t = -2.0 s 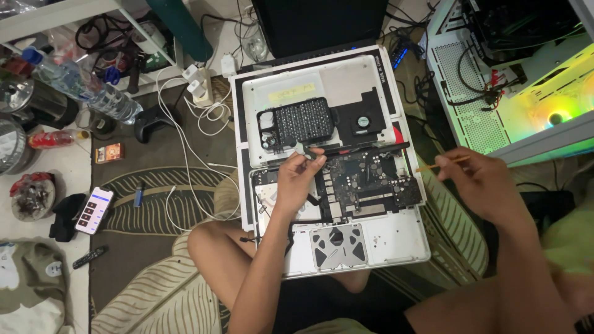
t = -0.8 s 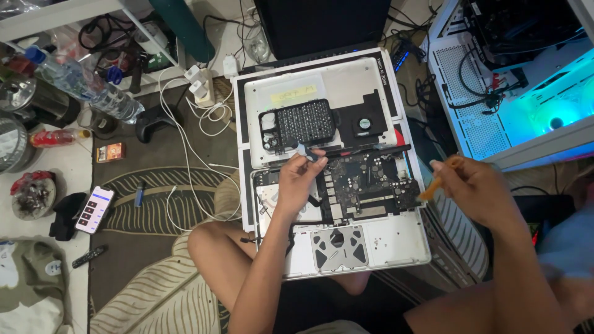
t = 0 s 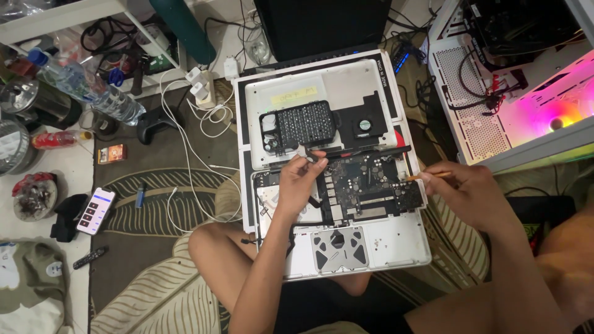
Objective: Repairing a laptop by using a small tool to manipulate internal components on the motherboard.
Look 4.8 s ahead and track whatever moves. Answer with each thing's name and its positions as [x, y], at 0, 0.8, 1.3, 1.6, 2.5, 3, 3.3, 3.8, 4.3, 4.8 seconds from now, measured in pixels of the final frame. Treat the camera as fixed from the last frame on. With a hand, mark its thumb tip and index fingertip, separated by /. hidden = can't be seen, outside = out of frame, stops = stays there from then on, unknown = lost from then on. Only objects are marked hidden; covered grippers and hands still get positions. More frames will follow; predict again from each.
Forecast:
small orange-handled brush: [429, 176] [429, 176] [430, 174] [430, 172] [402, 179] [414, 174] [408, 175] [386, 185] [367, 200] [363, 209]
left hand: [323, 163]/[326, 158] [324, 163]/[326, 155] [324, 163]/[326, 158] [323, 163]/[326, 163] [327, 163]/[325, 170] [327, 162]/[326, 171] [327, 163]/[325, 170] [328, 164]/[323, 174] [327, 164]/[326, 168] [326, 163]/[327, 163]
right hand: [431, 181]/[425, 174] [433, 177]/[426, 176] [434, 177]/[427, 175] [435, 173]/[428, 171] [404, 179]/[400, 187] [414, 174]/[413, 183] [407, 177]/[406, 184] [388, 185]/[385, 194] [368, 204]/[366, 206] [362, 211]/[361, 213]

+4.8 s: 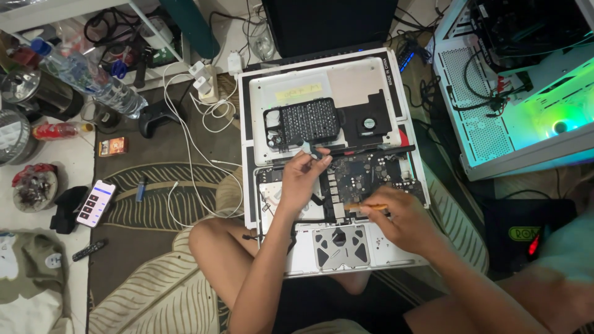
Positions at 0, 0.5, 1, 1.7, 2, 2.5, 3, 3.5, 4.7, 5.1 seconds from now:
small orange-handled brush: [366, 207] [362, 201] [360, 188] [359, 171] [368, 170] [378, 168] [367, 188] stops
right hand: [364, 209]/[363, 210] [364, 204]/[362, 208] [361, 184]/[361, 192] [360, 174]/[356, 176] [370, 170]/[366, 176] [380, 171]/[376, 177] [365, 188]/[364, 198] [362, 196]/[360, 203] stops

